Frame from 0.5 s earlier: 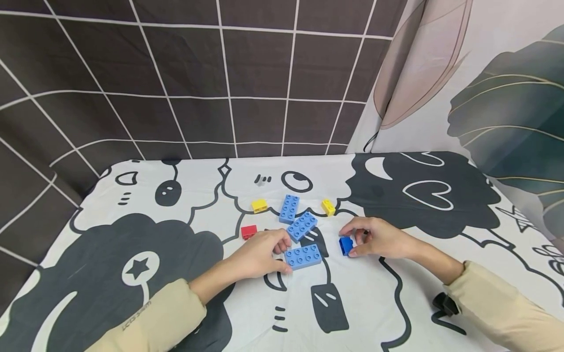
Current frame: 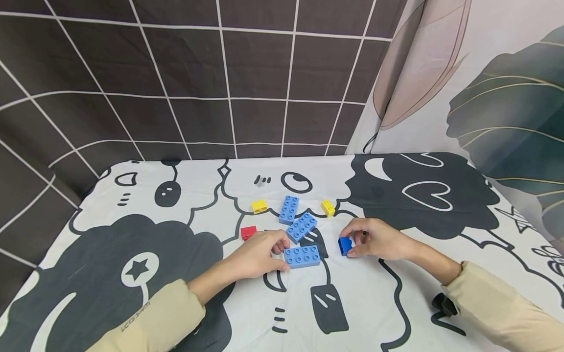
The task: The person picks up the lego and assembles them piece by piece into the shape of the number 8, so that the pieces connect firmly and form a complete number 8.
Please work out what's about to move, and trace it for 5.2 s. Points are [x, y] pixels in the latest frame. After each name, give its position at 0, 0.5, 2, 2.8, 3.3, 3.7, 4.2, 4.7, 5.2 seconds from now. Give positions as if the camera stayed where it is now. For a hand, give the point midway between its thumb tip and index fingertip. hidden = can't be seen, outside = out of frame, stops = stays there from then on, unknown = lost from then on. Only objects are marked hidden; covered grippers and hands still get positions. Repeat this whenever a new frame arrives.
small dark blue brick: [345, 245] [333, 241] [315, 248] stops
left hand: [292, 260] [292, 260] [292, 260] [292, 260] [292, 259] [283, 239] [256, 225] [252, 229] [259, 233]
right hand: [348, 249] [337, 246] [313, 253] stops

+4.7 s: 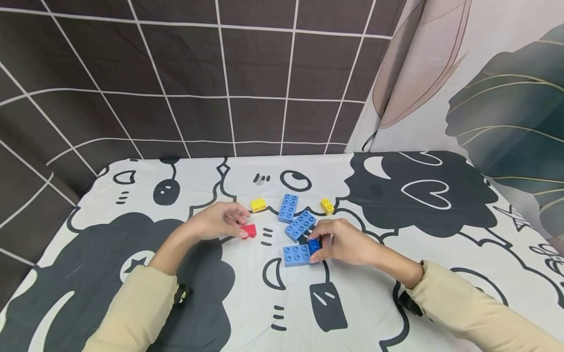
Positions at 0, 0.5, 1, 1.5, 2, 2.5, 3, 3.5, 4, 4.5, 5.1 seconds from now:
small red brick: [249, 231] [258, 234] [261, 235] [261, 234] [261, 233] [275, 237] [285, 246] [287, 249] stops
left hand: [251, 227] [258, 232] [266, 236] [267, 239] [266, 238] [278, 242] [289, 250] [292, 253] stops

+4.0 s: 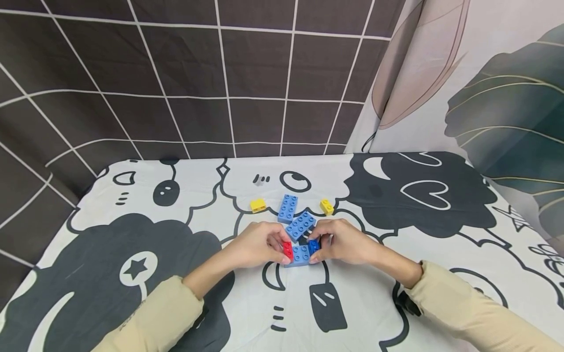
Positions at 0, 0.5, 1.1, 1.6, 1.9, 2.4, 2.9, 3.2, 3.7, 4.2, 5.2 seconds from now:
right hand: [312, 255] [312, 255] [312, 255] [313, 255] [313, 255] [314, 251] [317, 228] [313, 223] [312, 226] [315, 231] [321, 234]

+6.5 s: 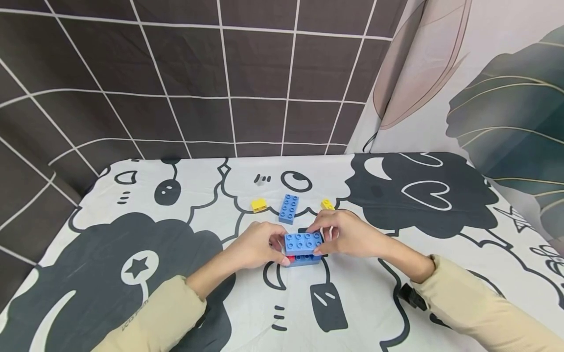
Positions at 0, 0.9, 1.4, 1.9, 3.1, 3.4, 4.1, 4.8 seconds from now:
right hand: [315, 245] [315, 247] [315, 248] [315, 248] [334, 214] [332, 211] [331, 210] [333, 219]

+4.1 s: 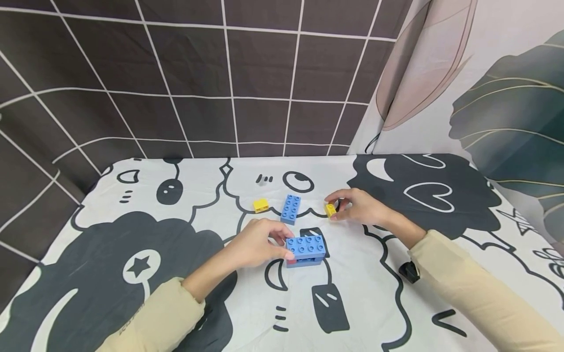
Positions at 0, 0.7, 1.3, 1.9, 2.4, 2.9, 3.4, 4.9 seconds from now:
small yellow brick: [330, 209] [333, 217] [331, 221] [324, 231] [322, 239] stops
right hand: [333, 211] [335, 220] [333, 223] [326, 232] [325, 241] stops

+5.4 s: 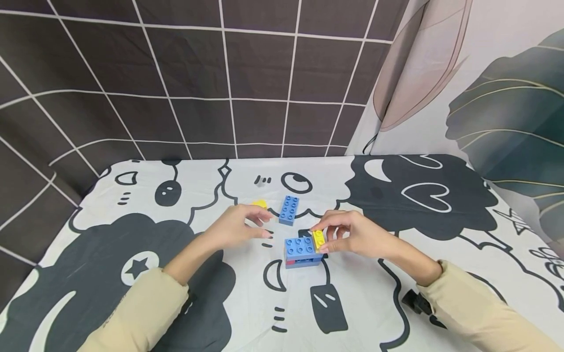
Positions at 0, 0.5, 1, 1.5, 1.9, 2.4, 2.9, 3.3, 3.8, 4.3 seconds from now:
small yellow brick: [261, 204] [261, 204] [259, 206] [266, 211] [266, 211] [267, 212] [266, 213] [269, 214] [271, 218] [283, 231]
left hand: [273, 227] [255, 209] [255, 206] [262, 212] [268, 213] [270, 214] [269, 217] [272, 218] [275, 221] [288, 234]

